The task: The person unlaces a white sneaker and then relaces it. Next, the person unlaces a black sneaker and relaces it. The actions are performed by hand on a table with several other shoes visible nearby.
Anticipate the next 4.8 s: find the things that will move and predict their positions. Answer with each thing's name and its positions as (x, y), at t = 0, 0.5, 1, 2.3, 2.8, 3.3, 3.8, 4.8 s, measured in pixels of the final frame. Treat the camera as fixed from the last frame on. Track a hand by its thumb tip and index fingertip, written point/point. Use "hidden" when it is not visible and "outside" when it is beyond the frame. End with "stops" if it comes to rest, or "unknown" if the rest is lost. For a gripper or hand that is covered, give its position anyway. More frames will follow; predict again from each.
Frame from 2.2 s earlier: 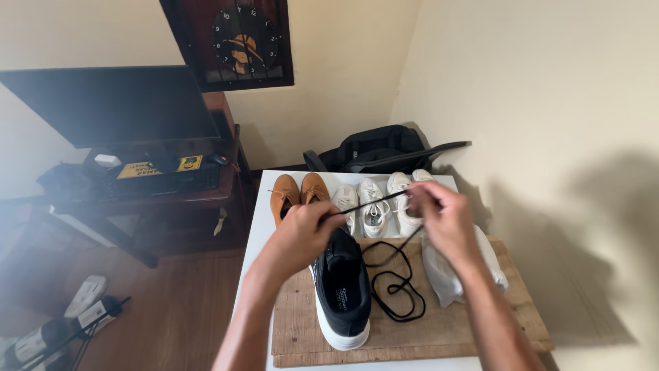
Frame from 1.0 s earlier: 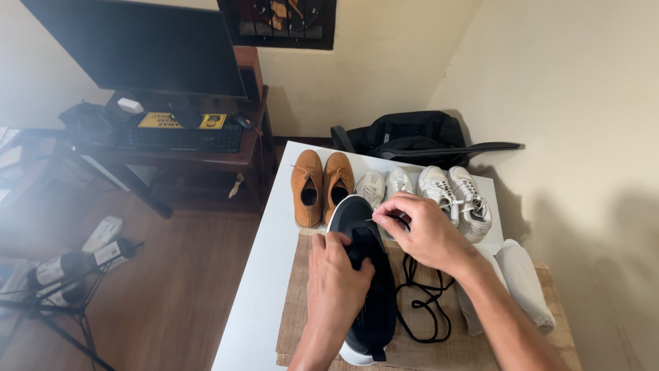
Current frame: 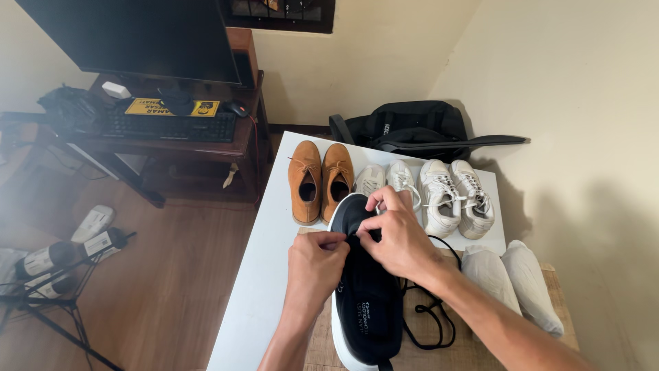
black sneaker with white sole: (366, 282) (363, 284) (363, 282) (355, 284) (360, 284) (355, 287) (353, 294) (353, 294)
black shoelace: (429, 301) (429, 295) (435, 284) (430, 297) (412, 295) (427, 319) (423, 308) (429, 278)
left hand: (344, 242)/(341, 235) (342, 244)/(338, 235) (347, 227)/(343, 235) (324, 246)/(315, 260) (257, 197)/(288, 205) (330, 208)/(321, 214) (306, 205)/(305, 219) (298, 213)/(266, 180)
right hand: (361, 238)/(361, 237) (358, 246)/(357, 240) (354, 241)/(351, 234) (350, 252)/(360, 243) (369, 220)/(361, 219) (356, 262)/(363, 238) (363, 213)/(355, 206) (409, 213)/(394, 215)

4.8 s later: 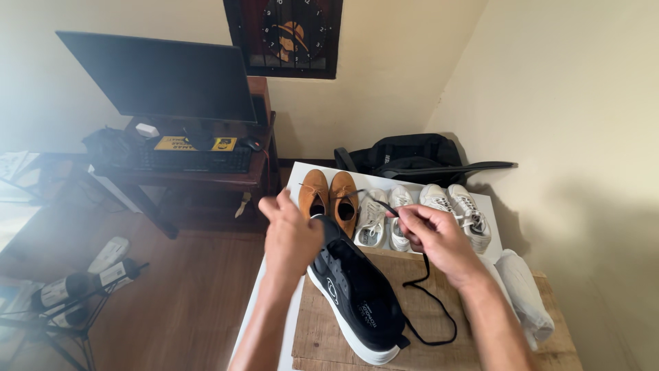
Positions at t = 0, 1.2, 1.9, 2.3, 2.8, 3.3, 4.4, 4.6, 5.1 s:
black shoelace: (422, 273) (311, 251) (340, 224) (330, 240) (295, 254) (296, 258) (298, 258) (299, 257) (293, 252)
left hand: (310, 217)/(284, 189) (271, 219)/(266, 221) (334, 222)/(339, 232) (331, 232)/(331, 233) (343, 240)/(340, 243) (346, 247)/(339, 250) (340, 254)/(336, 244) (340, 259)/(338, 246) (344, 248)/(341, 249)
right hand: (403, 216)/(392, 220) (376, 215)/(370, 214) (346, 224)/(342, 219) (339, 244)/(342, 219) (363, 239)/(356, 239) (364, 240)/(358, 240) (355, 239)/(351, 235) (355, 247)/(352, 242) (355, 247)/(358, 244)

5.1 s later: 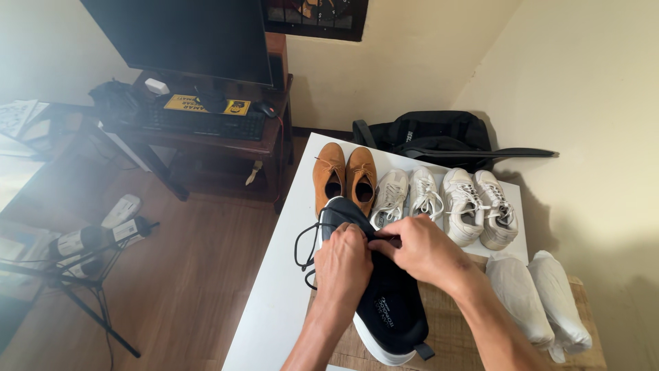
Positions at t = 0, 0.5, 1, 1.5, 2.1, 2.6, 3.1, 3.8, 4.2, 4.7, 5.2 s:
black shoelace: (309, 243) (314, 242) (314, 239) (313, 245) (322, 245) (383, 217) (399, 205) (389, 199) (391, 207) (398, 196) (359, 228)
left hand: (365, 243)/(361, 244) (368, 236)/(366, 241) (367, 237)/(365, 241) (368, 236)/(364, 243) (372, 231)/(367, 230) (381, 238)/(364, 212) (379, 242)/(354, 206) (382, 241)/(328, 191) (382, 242)/(306, 199) (380, 242)/(302, 205) (376, 238)/(325, 204)
right hand: (378, 244)/(381, 240) (386, 238)/(385, 236) (382, 233)/(381, 230) (384, 237)/(382, 232) (383, 227)/(380, 224) (414, 194)/(408, 206) (436, 164)/(422, 185) (378, 210)/(385, 222) (412, 170)/(407, 187) (420, 174)/(427, 179) (362, 224)/(373, 226)

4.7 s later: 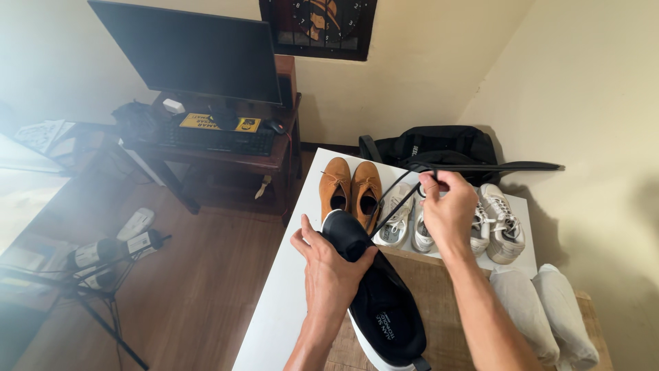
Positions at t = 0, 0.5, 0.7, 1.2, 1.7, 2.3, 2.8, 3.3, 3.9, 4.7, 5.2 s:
black sneaker with white sole: (375, 291) (372, 292) (375, 292) (370, 290) (363, 294) (363, 294) (363, 294) (373, 302) (371, 348) stops
black shoelace: (393, 206) (356, 238) (356, 238) (366, 229) (309, 259) (353, 184) (336, 243) (325, 275) (343, 248) (401, 175) (377, 217)
left hand: (375, 251)/(299, 217) (371, 247)/(321, 215) (371, 251)/(319, 215) (370, 256)/(315, 211) (251, 223)/(259, 202) (349, 79)/(373, 44) (360, 151)/(354, 148) (333, 257)/(332, 251) (312, 233)/(319, 226) outside (379, 171)/(362, 184)
right hand: (414, 183)/(421, 188) (358, 234)/(369, 236) (356, 232)/(364, 224) (382, 208)/(384, 210) (363, 212)/(356, 218) (452, 99)/(418, 112) (396, 127)/(384, 164) (353, 242)/(369, 234) (373, 212)/(381, 233) outside (407, 137)/(387, 150)

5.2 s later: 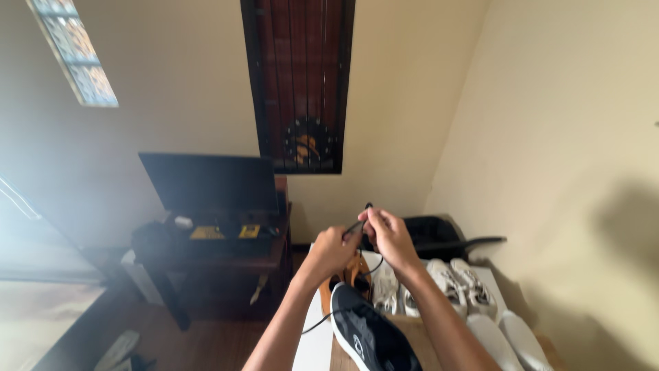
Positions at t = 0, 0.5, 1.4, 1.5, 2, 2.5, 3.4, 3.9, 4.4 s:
black sneaker with white sole: (369, 334) (368, 342) (357, 352) (357, 352) (357, 352) (357, 352) (364, 345) (364, 322) (364, 322)
black shoelace: (360, 268) (327, 334) (336, 259) (343, 234) (367, 208) (334, 303) (317, 317) (344, 257) (371, 181)
left hand: (358, 236)/(348, 247) (343, 311)/(341, 309) (334, 189)/(347, 201) (339, 156)/(353, 167) (341, 71)/(360, 84) (356, 249)/(352, 256) (302, 320)/(307, 318) (338, 161)/(347, 170) (350, 21)/(365, 33)
right hand: (371, 211)/(361, 221) (352, 292)/(366, 293) (385, 184)/(381, 195) (402, 147)/(384, 153) (403, 64)/(383, 63) (361, 212)/(353, 222) (363, 299)/(371, 297) (382, 163)/(368, 168) (408, 20)/(392, 23)

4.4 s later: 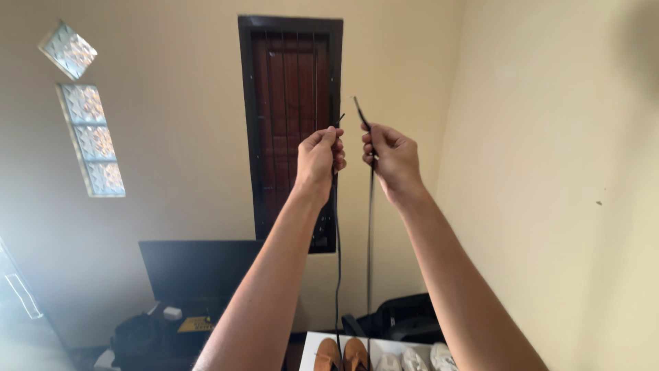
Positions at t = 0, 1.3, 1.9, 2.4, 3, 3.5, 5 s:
black shoelace: (354, 247) (362, 229) (360, 254) (348, 352) (344, 362) (373, 349) (337, 321)
left hand: (330, 126)/(342, 133) (353, 107)/(356, 106) (349, 153)/(357, 153) (326, 324)/(324, 329) outside/(342, 364) (344, 354)/(330, 344) (282, 303)/(292, 295)
right hand: (372, 125)/(361, 126) (379, 111)/(372, 114) (368, 157)/(362, 162) (364, 286)/(369, 288) (375, 361)/(379, 364) (386, 347)/(383, 345) (387, 284)/(383, 288)

